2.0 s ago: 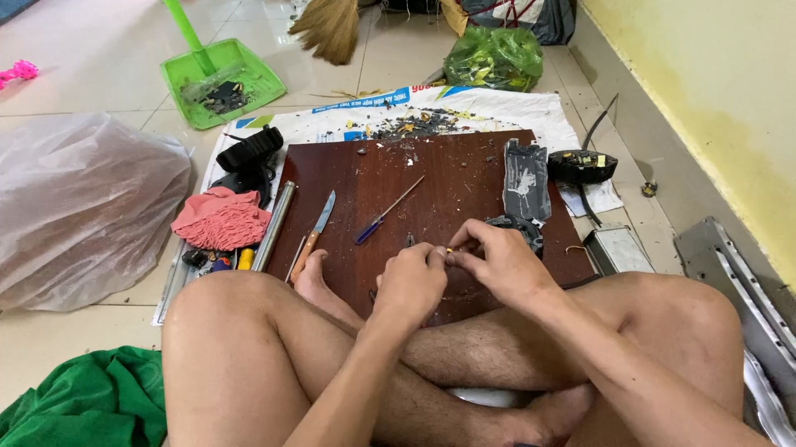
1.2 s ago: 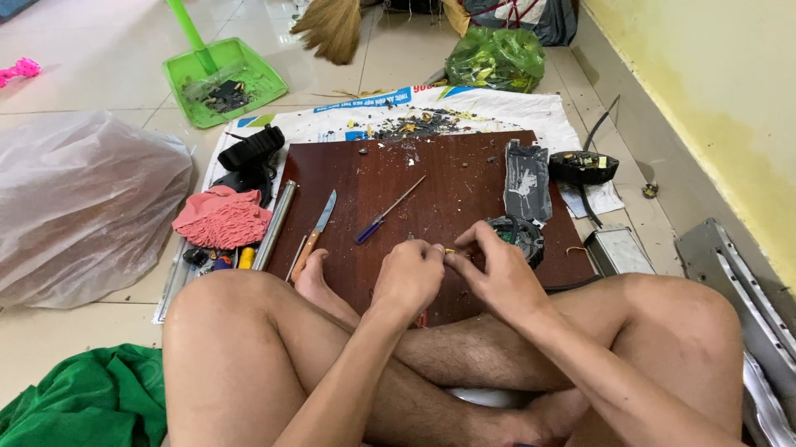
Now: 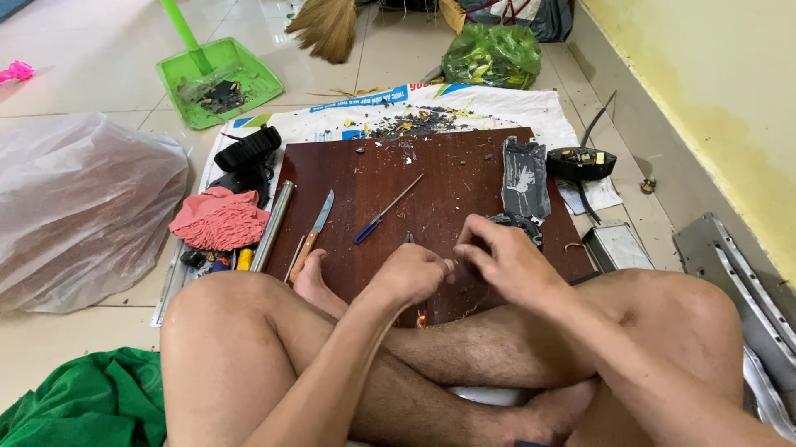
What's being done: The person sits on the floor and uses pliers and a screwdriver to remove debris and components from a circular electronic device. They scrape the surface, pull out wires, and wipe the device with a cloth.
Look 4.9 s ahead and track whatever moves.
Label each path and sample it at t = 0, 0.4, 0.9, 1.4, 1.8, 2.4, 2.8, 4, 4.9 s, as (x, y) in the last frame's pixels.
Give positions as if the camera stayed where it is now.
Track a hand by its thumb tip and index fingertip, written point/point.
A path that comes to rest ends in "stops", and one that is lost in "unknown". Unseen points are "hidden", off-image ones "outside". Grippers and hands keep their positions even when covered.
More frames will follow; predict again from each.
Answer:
thin copper wire coil with yellow tape: (449, 264) (444, 256) (457, 257) (455, 261) (469, 273) (452, 255) (443, 265) (459, 262) (441, 246)
left hand: (447, 269)/(448, 279) (436, 257)/(436, 266) (451, 262)/(454, 268) (454, 265)/(460, 285) (463, 275)/(465, 293) (441, 253)/(450, 272) (437, 266)/(445, 281) (453, 267)/(457, 267) (415, 247)/(419, 256)
right hand: (463, 255)/(464, 252) (456, 276)/(459, 270) (468, 266)/(467, 279) (465, 279)/(465, 274) (477, 258)/(470, 268) (474, 270)/(471, 273) (465, 257)/(458, 260) (469, 263)/(473, 260) (474, 263)/(476, 263)

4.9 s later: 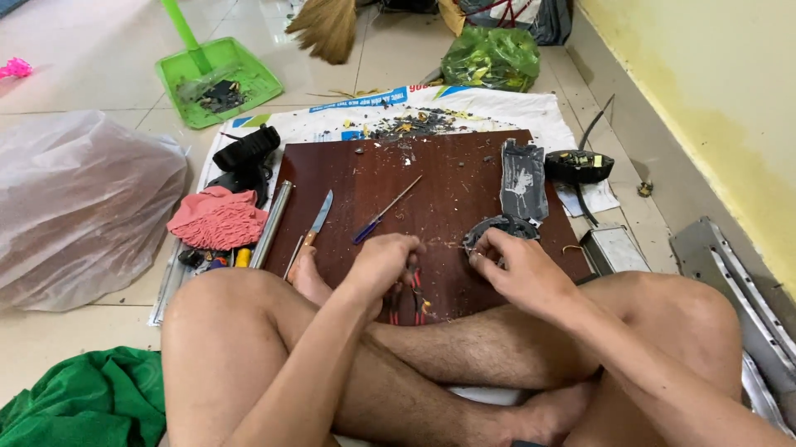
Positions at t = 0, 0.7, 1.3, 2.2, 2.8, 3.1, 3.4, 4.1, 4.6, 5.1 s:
thin copper wire coil with yellow tape: (443, 246) (430, 267) (400, 234) (418, 231) (460, 236) (459, 237) (457, 237) (462, 251) stops
left hand: (417, 247)/(421, 256) (429, 278)/(436, 270) (216, 226)/(229, 216) (402, 245)/(413, 250) (436, 263)/(435, 239) (447, 243)/(455, 238) (448, 242)/(448, 241) (447, 255)/(447, 268) (460, 260)/(460, 264) (455, 268)/(463, 264)
right hand: (476, 263)/(478, 263) (450, 263)/(442, 279) (422, 253)/(416, 257) (456, 251)/(458, 250) (468, 247)/(462, 241) (468, 247)/(461, 249) (471, 246)/(463, 252) (462, 261)/(466, 251) (483, 246)/(477, 257) (474, 251)/(466, 259)

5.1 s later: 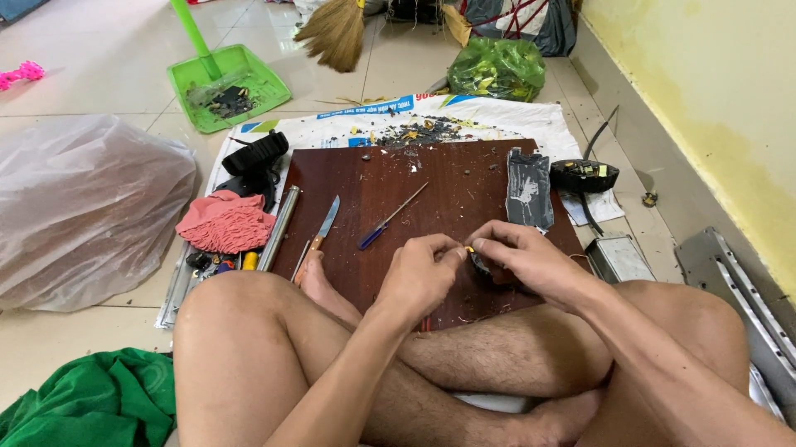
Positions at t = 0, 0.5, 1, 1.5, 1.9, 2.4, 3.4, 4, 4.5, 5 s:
left hand: (460, 261)/(467, 258) (451, 258)/(452, 257) (448, 257)/(456, 256) (459, 268)/(465, 269) (448, 248)/(461, 265) (467, 271)/(475, 277) (433, 231)/(439, 238) (459, 272)/(455, 267) (464, 246)/(466, 264) (452, 278)/(453, 287)
right hand: (478, 246)/(470, 253) (466, 265)/(469, 261) (468, 258)/(468, 255) (471, 250)/(474, 267) (471, 248)/(460, 269) (475, 241)/(460, 253) (470, 263)/(465, 269) (475, 243)/(466, 251) (469, 241)/(467, 250) (475, 235)/(465, 243)

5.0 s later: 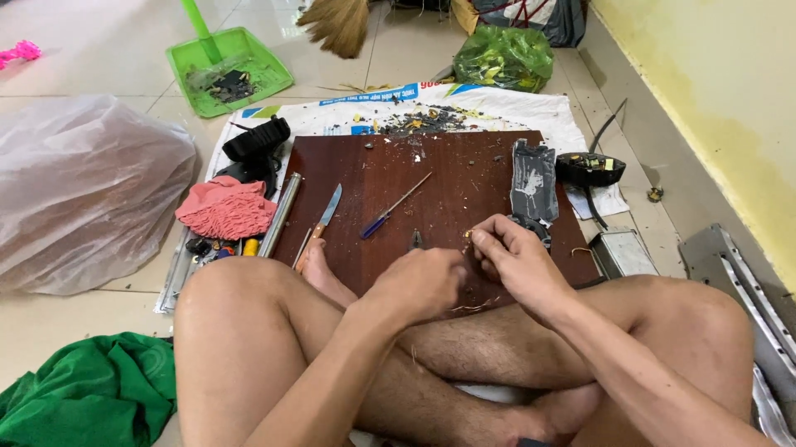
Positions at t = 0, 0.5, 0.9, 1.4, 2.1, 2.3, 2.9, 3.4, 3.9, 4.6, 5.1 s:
thin copper wire coil with yellow tape: (468, 243) (463, 237) (466, 259) (473, 238) (466, 261) (462, 284) (480, 289) (478, 300) (470, 261) (448, 316) (435, 302)
left hand: (455, 278)/(455, 287) (437, 270)/(439, 268) (443, 212)/(450, 215) (463, 278)/(442, 235) (453, 252)/(458, 262) (484, 252)/(492, 264) (480, 253)/(489, 270) (478, 320)/(485, 342) (459, 284)/(447, 238) (455, 263)/(458, 271) (431, 251)/(433, 256)
right hand: (479, 235)/(468, 242) (480, 233)/(469, 239) (479, 254)/(473, 264) (485, 233)/(474, 243) (486, 224)/(474, 234) (490, 229)/(478, 239) (488, 244)/(479, 254) (479, 251)/(471, 265) (480, 260)/(477, 272) (471, 260)/(466, 266) (471, 266)/(463, 273)

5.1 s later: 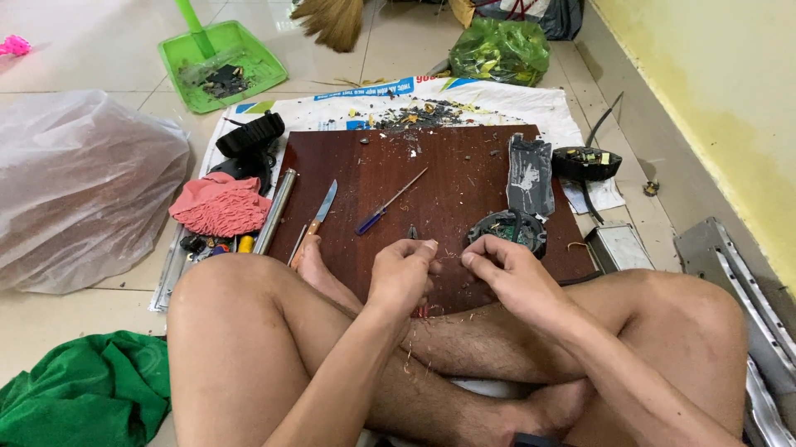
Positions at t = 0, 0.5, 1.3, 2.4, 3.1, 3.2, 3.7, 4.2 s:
thin copper wire coil with yellow tape: (433, 298) (442, 289) (428, 232) (404, 240) (362, 265) (363, 258) (396, 259) (424, 260)
left hand: (429, 247)/(431, 253) (445, 229)/(447, 249) (398, 218)/(399, 222) (401, 261)/(401, 272) (340, 226)/(381, 233) (344, 223)/(389, 233) (394, 216)/(459, 248) (424, 249)/(437, 271)
right hand: (469, 263)/(461, 270) (464, 241)/(453, 240) (503, 200)/(476, 214) (451, 310)/(463, 307) (361, 234)/(365, 253) (346, 256)/(356, 229) (429, 207)/(427, 246) (431, 212)/(422, 235)

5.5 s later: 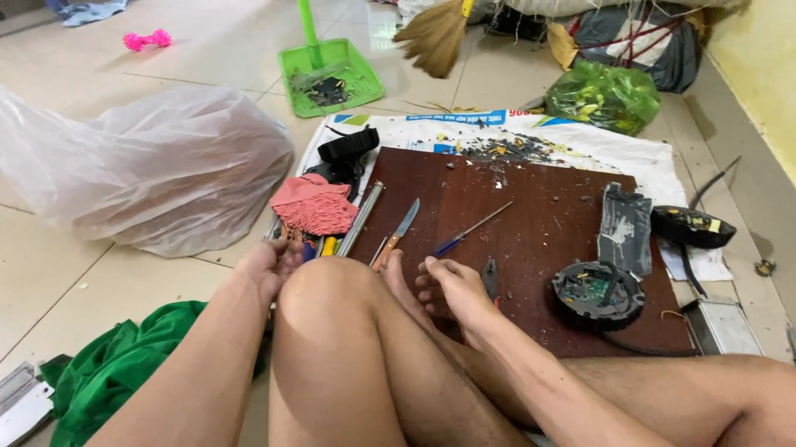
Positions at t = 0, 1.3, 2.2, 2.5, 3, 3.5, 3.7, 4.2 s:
thin copper wire coil with yellow tape: (291, 236) (256, 245) stops
small black component: hidden hidden hidden (476, 280) (518, 304) (517, 305) (513, 307) (525, 299)
left hand: (281, 240)/(287, 245) (488, 307)/(491, 295) (447, 295)/(444, 295) (484, 296)/(479, 276) (510, 293)/(507, 310) (510, 312)/(508, 294) (502, 311)/(502, 300) (501, 304)/(493, 303)
right hand: (428, 261)/(420, 269) (588, 299)/(560, 318) (567, 282)/(573, 311) (548, 293)/(554, 304) (534, 303)/(522, 307) (540, 295)/(528, 306) (521, 315)/(519, 308) (531, 311)/(535, 306)

